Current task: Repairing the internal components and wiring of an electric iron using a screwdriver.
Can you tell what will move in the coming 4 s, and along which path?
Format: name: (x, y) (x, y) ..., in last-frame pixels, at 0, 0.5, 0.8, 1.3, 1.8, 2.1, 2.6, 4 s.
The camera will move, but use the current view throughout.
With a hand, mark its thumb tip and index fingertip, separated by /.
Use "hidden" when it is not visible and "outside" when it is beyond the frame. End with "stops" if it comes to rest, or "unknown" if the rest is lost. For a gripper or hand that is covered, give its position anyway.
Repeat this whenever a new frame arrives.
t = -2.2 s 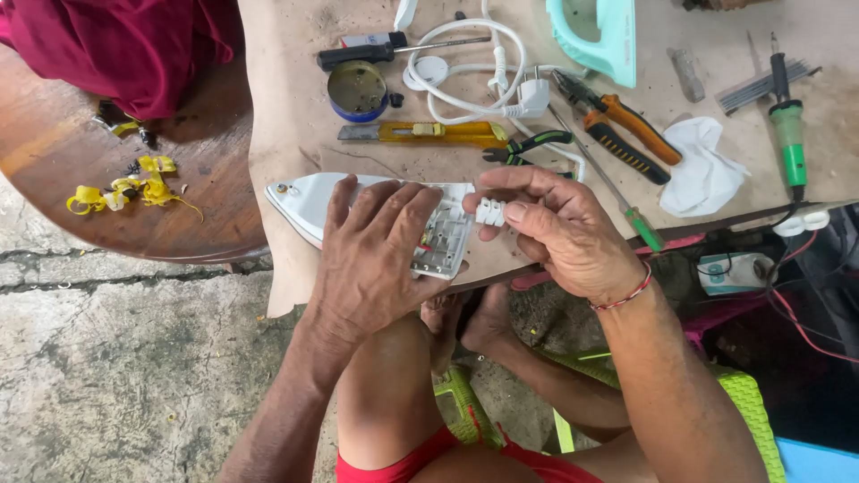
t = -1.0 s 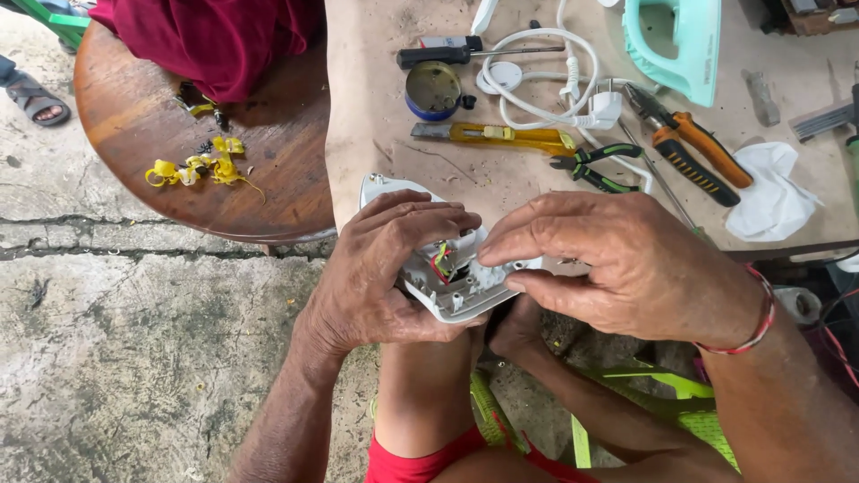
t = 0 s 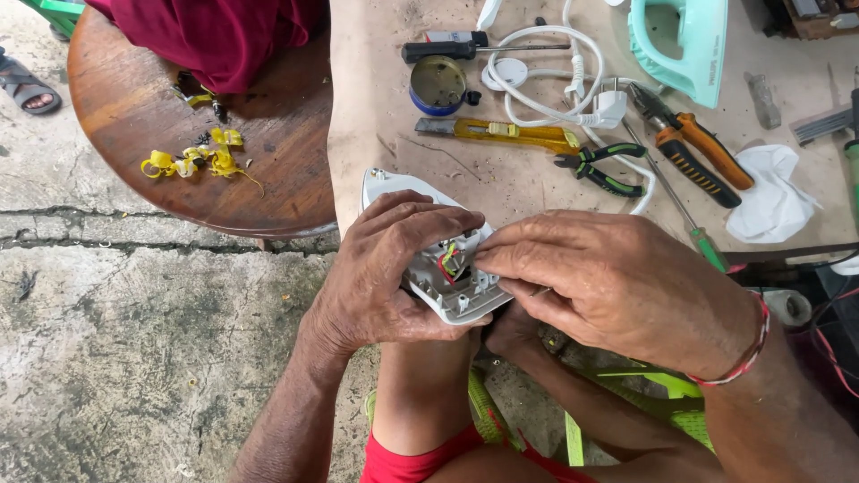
white electric iron body: (429, 250) (422, 246) (418, 243) (416, 241) (412, 242) (417, 242) (427, 247) (435, 248)
small white terminal block: (483, 279) (471, 273) (465, 271) (458, 268) (457, 271) (463, 276) hidden hidden
thin metal screwdriver shaft: (541, 291) (530, 293) (527, 288) (522, 287) (507, 284) (516, 285) (530, 287) hidden
left hand: (487, 314)/(462, 225) (478, 311)/(451, 219) (475, 307)/(439, 218) (473, 302)/(432, 211) (466, 309)/(433, 218) (471, 312)/(446, 223) (485, 314)/(467, 237) (505, 319)/(494, 250)
right hand: (504, 283)/(475, 259) (489, 275)/(466, 255) (484, 270)/(461, 251) (479, 275)/(455, 249) (482, 262)/(439, 244) (495, 266)/(453, 258) (503, 277)/(466, 274) (509, 290)/(489, 277)

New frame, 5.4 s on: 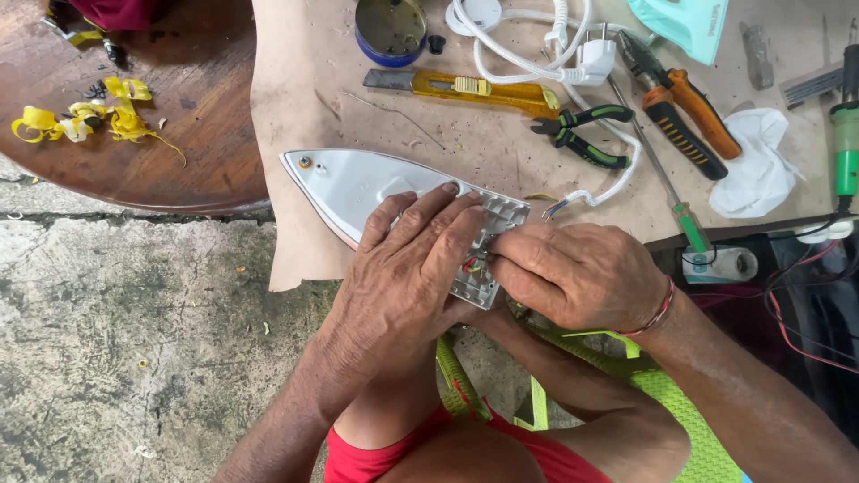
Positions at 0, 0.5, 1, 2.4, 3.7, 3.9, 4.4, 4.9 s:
white electric iron body: (409, 221) (411, 220) (429, 217) (423, 220) (417, 218) (417, 216) (412, 220) (408, 217)
small white terminal block: hidden hidden (562, 223) (514, 215) (543, 188) (538, 187) (576, 182) (555, 241)
left hand: (495, 300)/(476, 213) (468, 275)/(475, 265) (481, 278)/(489, 229) (474, 307)/(486, 291) (501, 253)/(498, 250) (494, 254)/(501, 239) (496, 260)/(494, 252) (498, 245)/(500, 250)
right hand: (509, 261)/(496, 257) (491, 268)/(506, 265) (559, 233)/(569, 206) (511, 239)/(503, 228) (573, 225)/(576, 191) (551, 218)/(534, 163) (560, 196)/(572, 157) (554, 259)/(550, 221)

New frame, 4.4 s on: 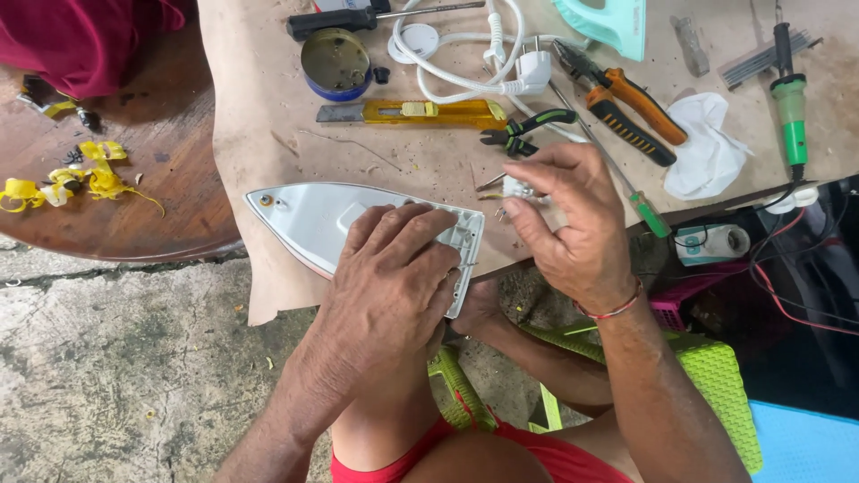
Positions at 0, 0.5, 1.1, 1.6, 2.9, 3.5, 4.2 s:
small white terminal block: (517, 186) (511, 243) (519, 258) (496, 265) (489, 265) (484, 268) (476, 270)
right hand: (508, 201)/(511, 164) (513, 261)/(507, 225) (539, 263)/(507, 238) (507, 282)/(496, 244) (502, 277)/(492, 250) (494, 280)/(486, 252) (481, 285)/(485, 256)

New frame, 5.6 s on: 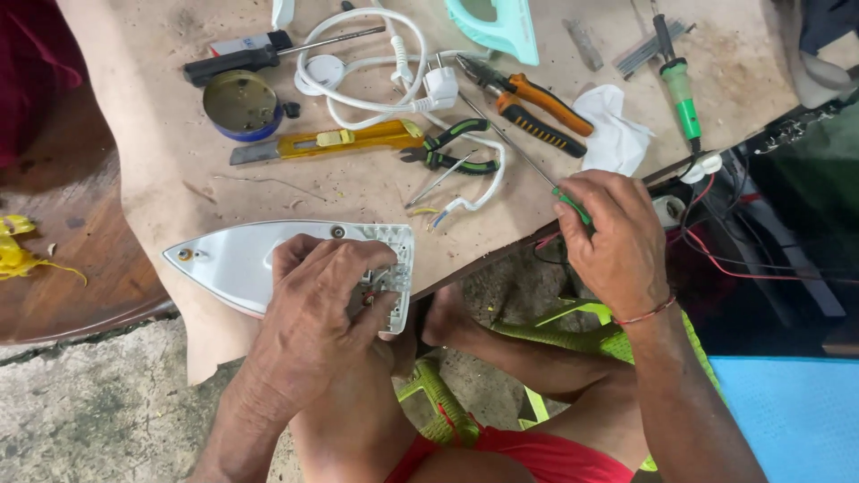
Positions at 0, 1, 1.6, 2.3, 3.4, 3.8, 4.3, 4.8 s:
thin metal screwdriver shaft: (442, 177) (472, 258) (456, 259) (448, 263) (457, 259) (445, 268) (450, 270) (440, 265)
left hand: (394, 295)/(389, 264) (381, 289)/(395, 258) stops
right hand: (560, 203)/(562, 181) (451, 273)/(465, 251) (440, 271)/(454, 251) (432, 268)/(436, 256) (435, 269)/(439, 255) (424, 275)/(422, 258) (410, 274)/(424, 263) (415, 274)/(405, 261)

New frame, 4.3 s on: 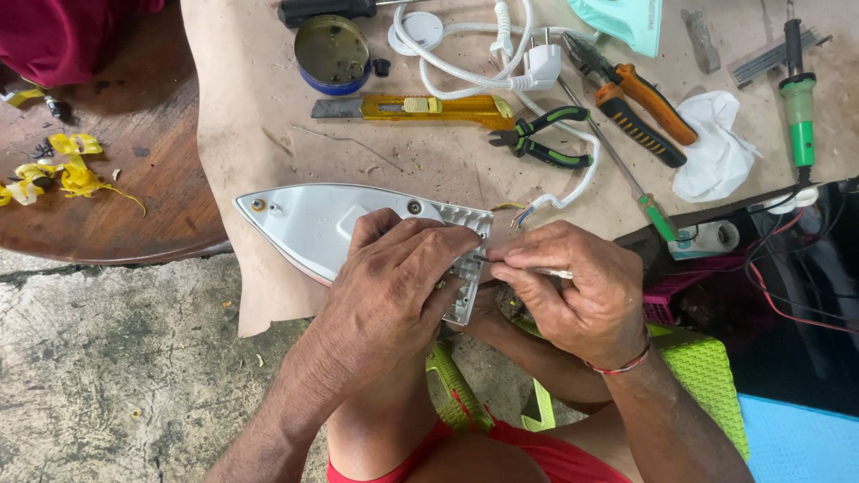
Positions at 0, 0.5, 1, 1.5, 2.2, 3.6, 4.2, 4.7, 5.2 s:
thin metal screwdriver shaft: (537, 270) (529, 264) (534, 254) (543, 263) (549, 256) hidden hidden hidden hidden
left hand: (457, 270)/(472, 245) (462, 271)/(473, 247) (458, 274)/(471, 244) (454, 272)/(465, 225) (458, 284)/(461, 235) (425, 294)/(429, 275) (431, 299)/(436, 290) (446, 275)/(439, 277) (451, 290)/(465, 285)
right hand: (493, 267)/(512, 258) (502, 268)/(493, 252) (491, 252)/(516, 247) (497, 262)/(512, 254) (534, 260)/(514, 252) (486, 282)/(481, 248) (483, 284)/(478, 247) stops

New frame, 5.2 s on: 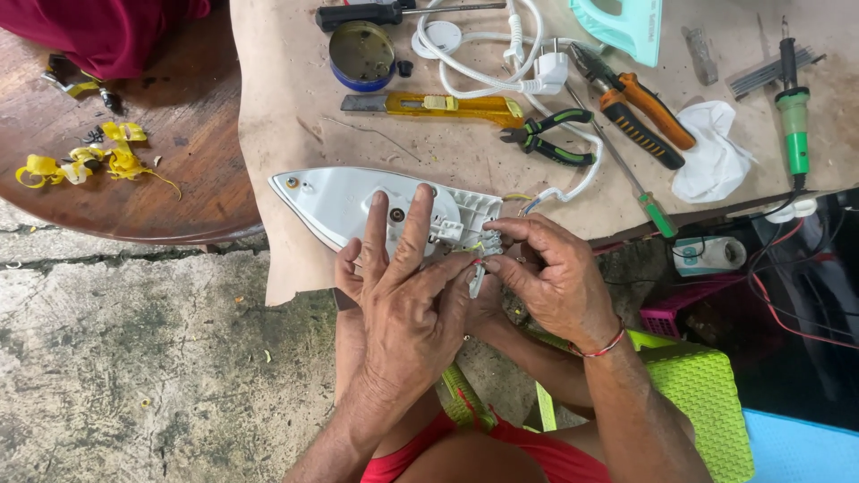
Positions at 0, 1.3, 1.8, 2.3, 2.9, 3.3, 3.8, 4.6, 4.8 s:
left hand: (463, 263)/(476, 260) (463, 269)/(465, 269) (464, 255)/(464, 264) (468, 261)/(464, 265) (469, 251)/(467, 272) (468, 247)/(467, 271) (468, 247)/(469, 268) (474, 246)/(474, 266) (475, 244)/(473, 266)
right hand: (489, 259)/(488, 225) (484, 274)/(484, 255) (487, 266)/(479, 259) (500, 266)/(496, 230) (505, 265)/(496, 232) (505, 267)/(496, 234) (501, 267)/(495, 234) stops

